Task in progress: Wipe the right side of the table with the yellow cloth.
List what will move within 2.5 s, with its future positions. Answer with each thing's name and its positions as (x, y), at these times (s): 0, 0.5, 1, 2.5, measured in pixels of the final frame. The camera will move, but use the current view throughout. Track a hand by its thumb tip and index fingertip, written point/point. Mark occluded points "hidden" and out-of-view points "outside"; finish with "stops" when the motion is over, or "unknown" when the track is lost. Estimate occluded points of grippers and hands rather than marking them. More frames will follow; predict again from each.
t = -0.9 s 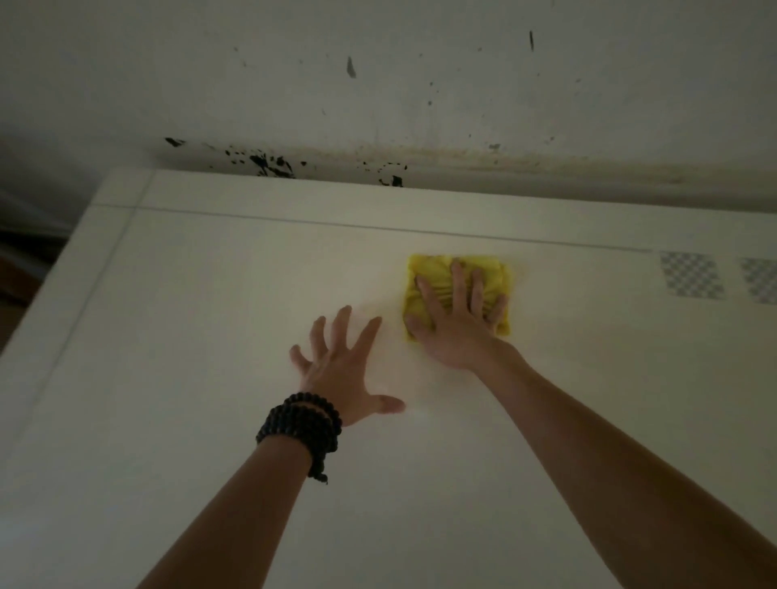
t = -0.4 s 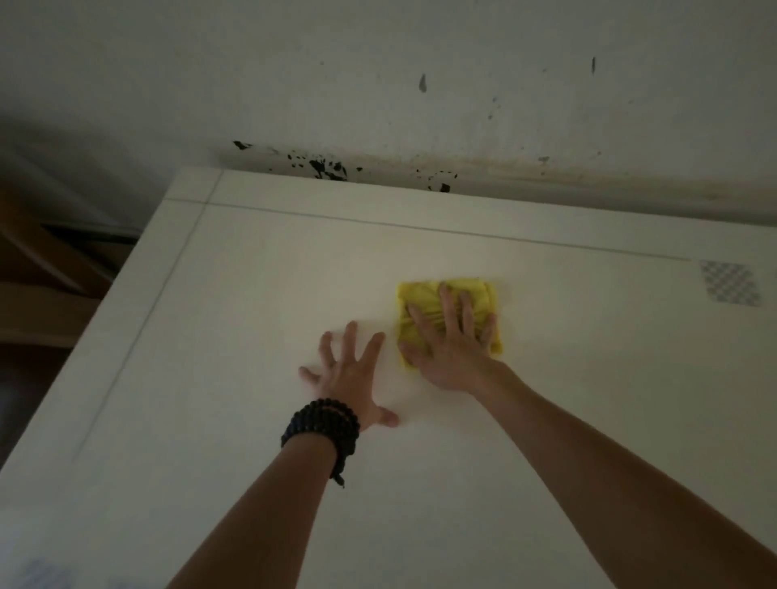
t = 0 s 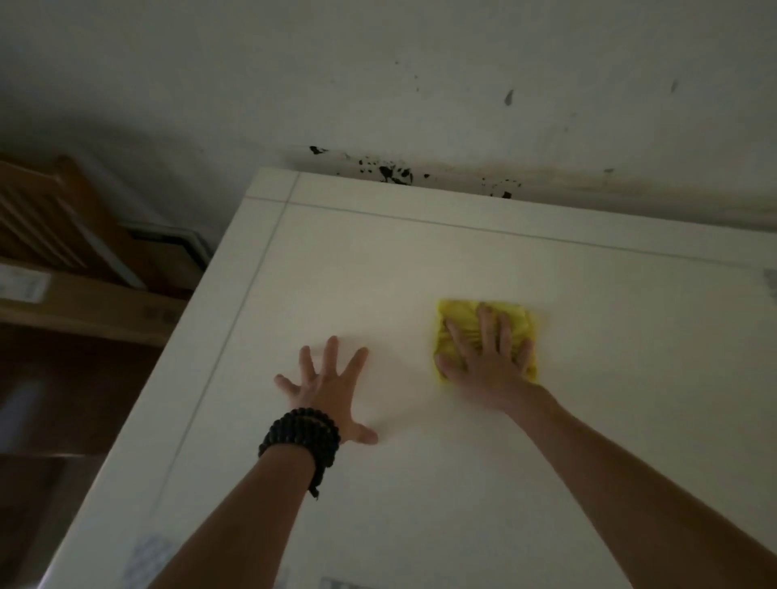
folded yellow cloth: (487, 342) (391, 348) (367, 361) (230, 576)
left hand: (381, 435)/(364, 345) (313, 410)/(302, 320) (316, 409)/(305, 319) outside/(159, 510)
right hand: (437, 358)/(449, 318) (343, 370)/(356, 328) (322, 383)/(333, 339) outside/(201, 526)

